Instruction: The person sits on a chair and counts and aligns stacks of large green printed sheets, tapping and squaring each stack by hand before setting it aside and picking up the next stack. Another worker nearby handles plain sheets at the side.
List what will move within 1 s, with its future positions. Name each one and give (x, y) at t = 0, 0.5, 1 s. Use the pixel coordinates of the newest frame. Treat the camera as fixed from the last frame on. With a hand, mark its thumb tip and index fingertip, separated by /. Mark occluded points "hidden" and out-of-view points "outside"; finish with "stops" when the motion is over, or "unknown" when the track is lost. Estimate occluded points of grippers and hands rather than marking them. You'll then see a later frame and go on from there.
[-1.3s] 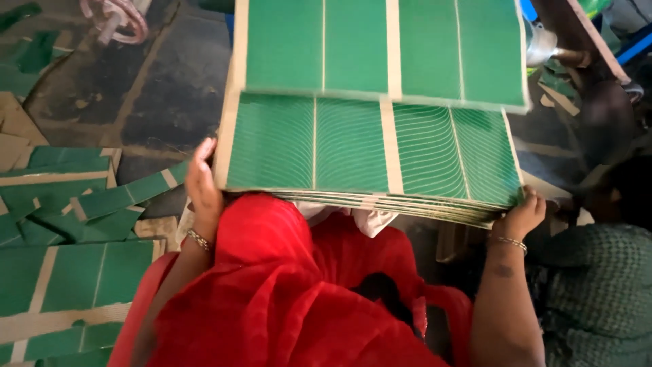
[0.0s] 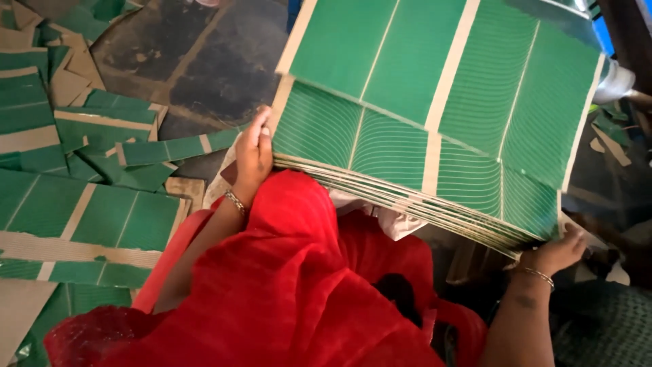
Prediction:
stack of green printed sheets: (413, 155) (417, 136) (420, 145)
left hand: (264, 131)/(266, 111) (267, 132)/(269, 111) (285, 138)/(274, 110)
right hand: (589, 234)/(572, 223) (565, 231)/(567, 224) (569, 232)/(565, 224)

